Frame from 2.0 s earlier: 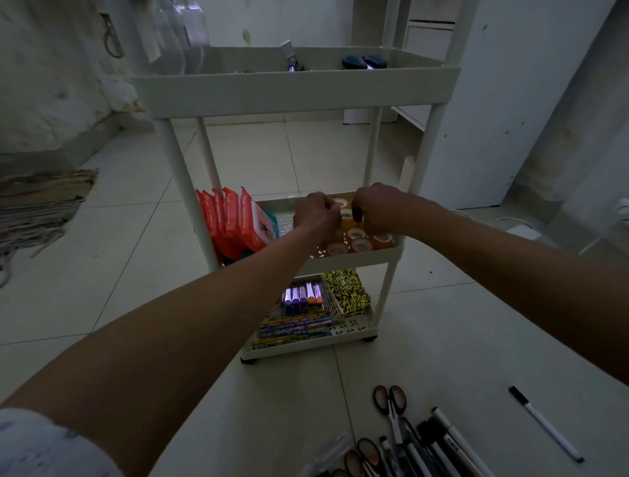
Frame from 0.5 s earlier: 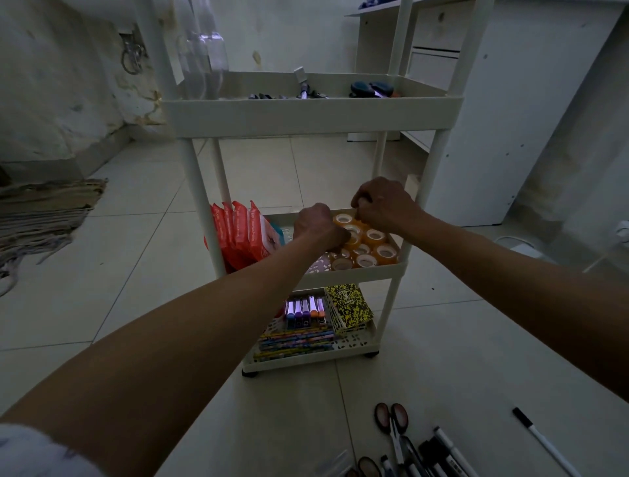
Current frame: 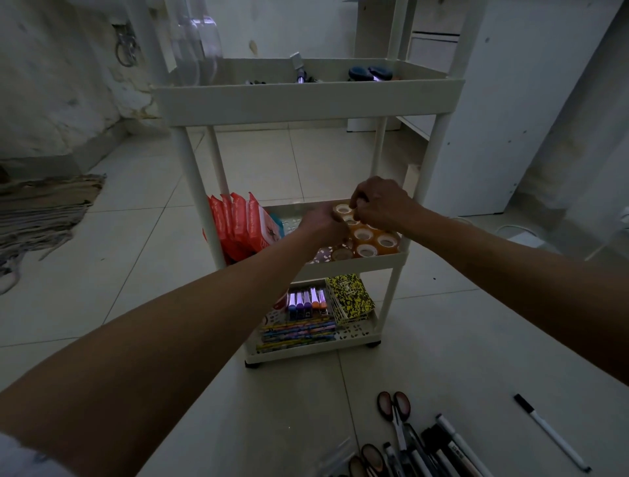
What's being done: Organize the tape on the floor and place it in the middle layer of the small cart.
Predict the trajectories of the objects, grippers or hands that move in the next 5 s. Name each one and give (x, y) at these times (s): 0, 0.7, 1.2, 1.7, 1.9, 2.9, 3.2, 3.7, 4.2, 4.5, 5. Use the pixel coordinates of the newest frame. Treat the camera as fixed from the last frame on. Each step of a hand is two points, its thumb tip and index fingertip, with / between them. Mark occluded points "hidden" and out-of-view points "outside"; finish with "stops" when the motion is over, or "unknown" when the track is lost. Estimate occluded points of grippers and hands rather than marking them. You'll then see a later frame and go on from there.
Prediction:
small yellowish tape roll: hidden outside outside outside outside (363, 445) (348, 454) (357, 400) (359, 287) (335, 233) (339, 241)
black tape roll: hidden outside outside outside outside (367, 453) (350, 454) (363, 407) (367, 303) (361, 280) (374, 250)
left hand: (349, 230)/(349, 228) (347, 247)/(344, 249) (351, 408)/(353, 404) outside outside (352, 451)/(353, 442) (350, 472)/(343, 450) (358, 414)/(352, 404) (356, 298)/(354, 292) (335, 233)/(324, 237) (345, 238)/(333, 234)
right hand: (357, 201)/(353, 202) (363, 256)/(359, 262) (389, 409)/(381, 405) (405, 464)/(409, 460) (407, 468)/(410, 465) (380, 464)/(364, 431) (363, 461)/(352, 436) (360, 387)/(352, 396) (370, 293)/(357, 294) (368, 278)/(356, 264) (377, 252)/(374, 235)

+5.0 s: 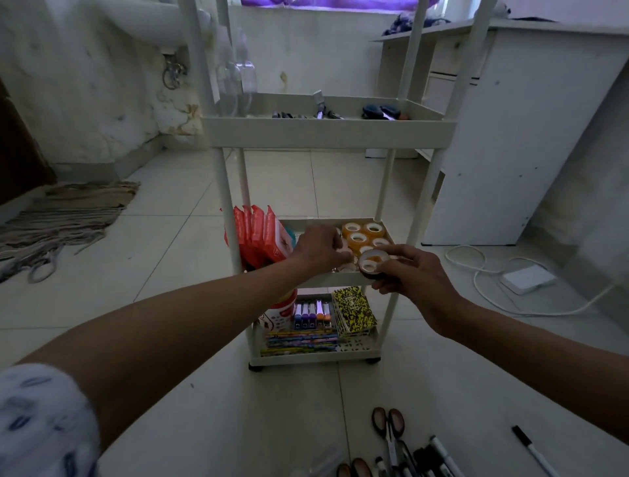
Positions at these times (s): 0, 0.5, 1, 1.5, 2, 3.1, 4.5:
black tape roll: (374, 263) (373, 259) (348, 235) (334, 230) stops
black tape roll: outside outside outside outside outside outside (324, 468)
left hand: (351, 253)/(340, 248) (332, 232)/(332, 238) (344, 231)/(336, 233) (330, 217)/(316, 217) (324, 227)/(310, 222) (346, 283)/(350, 277) outside/(325, 444)
right hand: (377, 266)/(376, 251) (376, 260)/(375, 248) (370, 249)/(366, 242) (368, 278)/(354, 287) (365, 289)/(352, 300) (357, 309)/(354, 317) outside

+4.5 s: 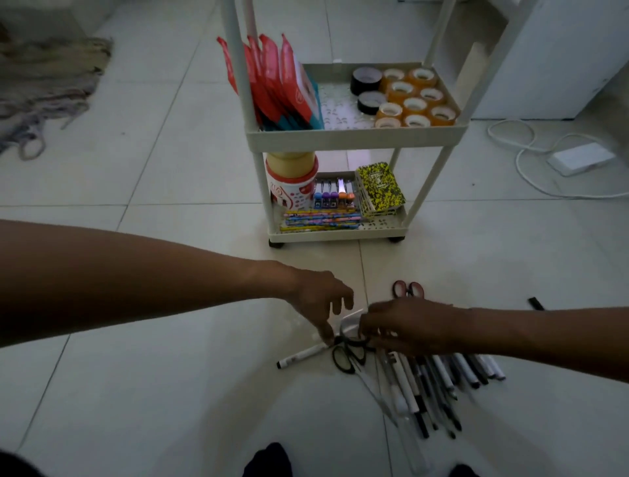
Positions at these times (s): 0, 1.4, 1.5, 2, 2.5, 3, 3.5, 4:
black tape roll: (353, 327) (372, 91) stops
red wet wipe packs: (273, 87) (273, 87) (273, 87) (273, 87) (287, 106) (291, 95) (277, 83) (285, 84)
left hand: (335, 342)/(350, 308) (375, 93)/(355, 89) (373, 93)/(357, 89) (353, 100)/(356, 99) (326, 59)/(313, 47) (284, 13)/(281, 15) (252, 48)/(256, 77) (260, 67)/(269, 85)
right hand: (370, 341)/(365, 335) (408, 244)/(409, 255) (409, 242)/(409, 252) (399, 233)/(400, 243) (347, 92)/(340, 84) (314, 71)/(314, 71) (288, 89)/(294, 55) (292, 96)/(303, 63)

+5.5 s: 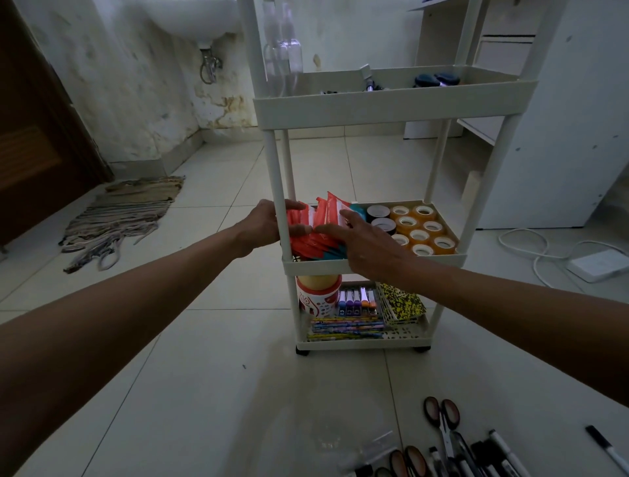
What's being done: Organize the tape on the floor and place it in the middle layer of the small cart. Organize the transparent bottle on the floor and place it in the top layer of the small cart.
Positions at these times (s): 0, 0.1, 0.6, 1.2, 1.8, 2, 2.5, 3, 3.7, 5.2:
clear spray bottle: (371, 450) (371, 450) (371, 450) (371, 450) (371, 450) (371, 450) (371, 450) (379, 442) (488, 452) (407, 388)
clear spray bottle: hidden hidden hidden hidden hidden outside outside outside outside (388, 362)
left hand: (308, 226)/(305, 210) (310, 229)/(308, 213) (299, 226)/(299, 214) (286, 289)/(290, 293) (358, 376)/(358, 372) (348, 436)/(349, 422) (368, 457)/(362, 427) (375, 457)/(363, 433) outside (398, 354)/(396, 362)
right hand: (340, 255)/(318, 225) (343, 258)/(319, 226) (338, 246)/(336, 213) (340, 248)/(343, 235) (397, 355)/(393, 349) (436, 421)/(435, 418) (476, 443)/(466, 436) (431, 448)/(417, 426) (486, 472)/(477, 446) (394, 381)/(389, 390)

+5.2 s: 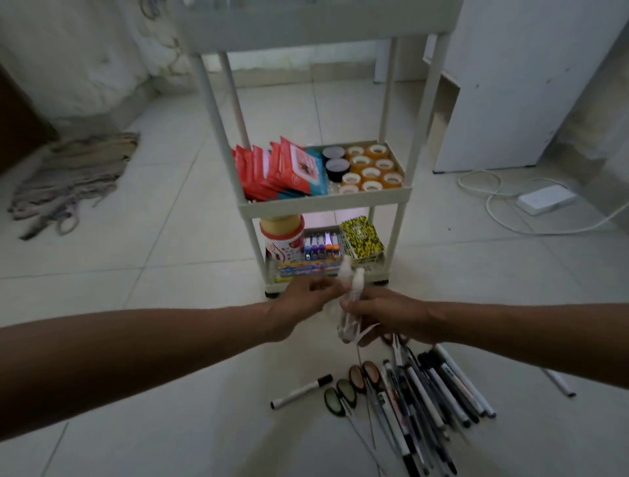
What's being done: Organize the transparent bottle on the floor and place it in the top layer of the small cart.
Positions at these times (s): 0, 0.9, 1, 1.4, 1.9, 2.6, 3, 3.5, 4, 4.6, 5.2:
clear spray bottle: (352, 307) outside outside outside outside outside outside outside outside outside outside
clear spray bottle: (340, 290) outside outside outside outside stops
left hand: (346, 281)/(346, 289) outside outside outside outside outside outside outside outside outside (314, 172)/(310, 172)
right hand: (341, 302)/(339, 312) outside outside outside outside (189, 4)/outside (249, 3)/outside (216, 7)/(213, 20) (218, 11)/(213, 23) outside (320, 145)/(311, 139)

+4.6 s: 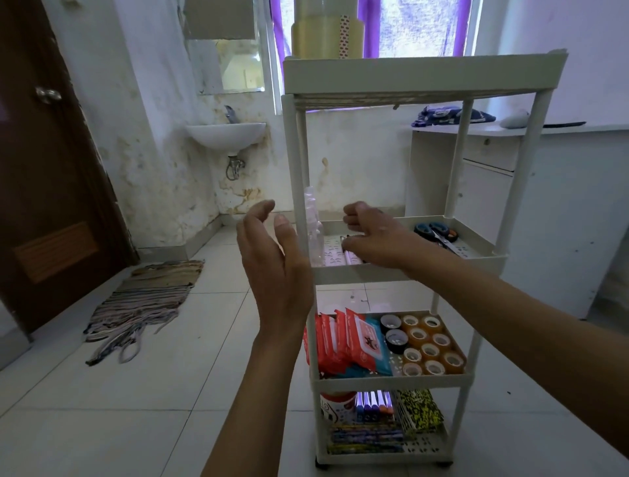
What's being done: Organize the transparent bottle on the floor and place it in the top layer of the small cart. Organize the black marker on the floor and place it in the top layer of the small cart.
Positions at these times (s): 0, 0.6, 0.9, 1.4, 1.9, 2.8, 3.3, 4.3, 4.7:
left hand: (276, 218)/(275, 206) (397, 380)/(392, 376) (408, 475)/(400, 459) outside outside outside outside outside outside
right hand: (347, 248)/(344, 214) (403, 357)/(395, 350) (448, 466)/(443, 456) outside outside outside outside outside outside

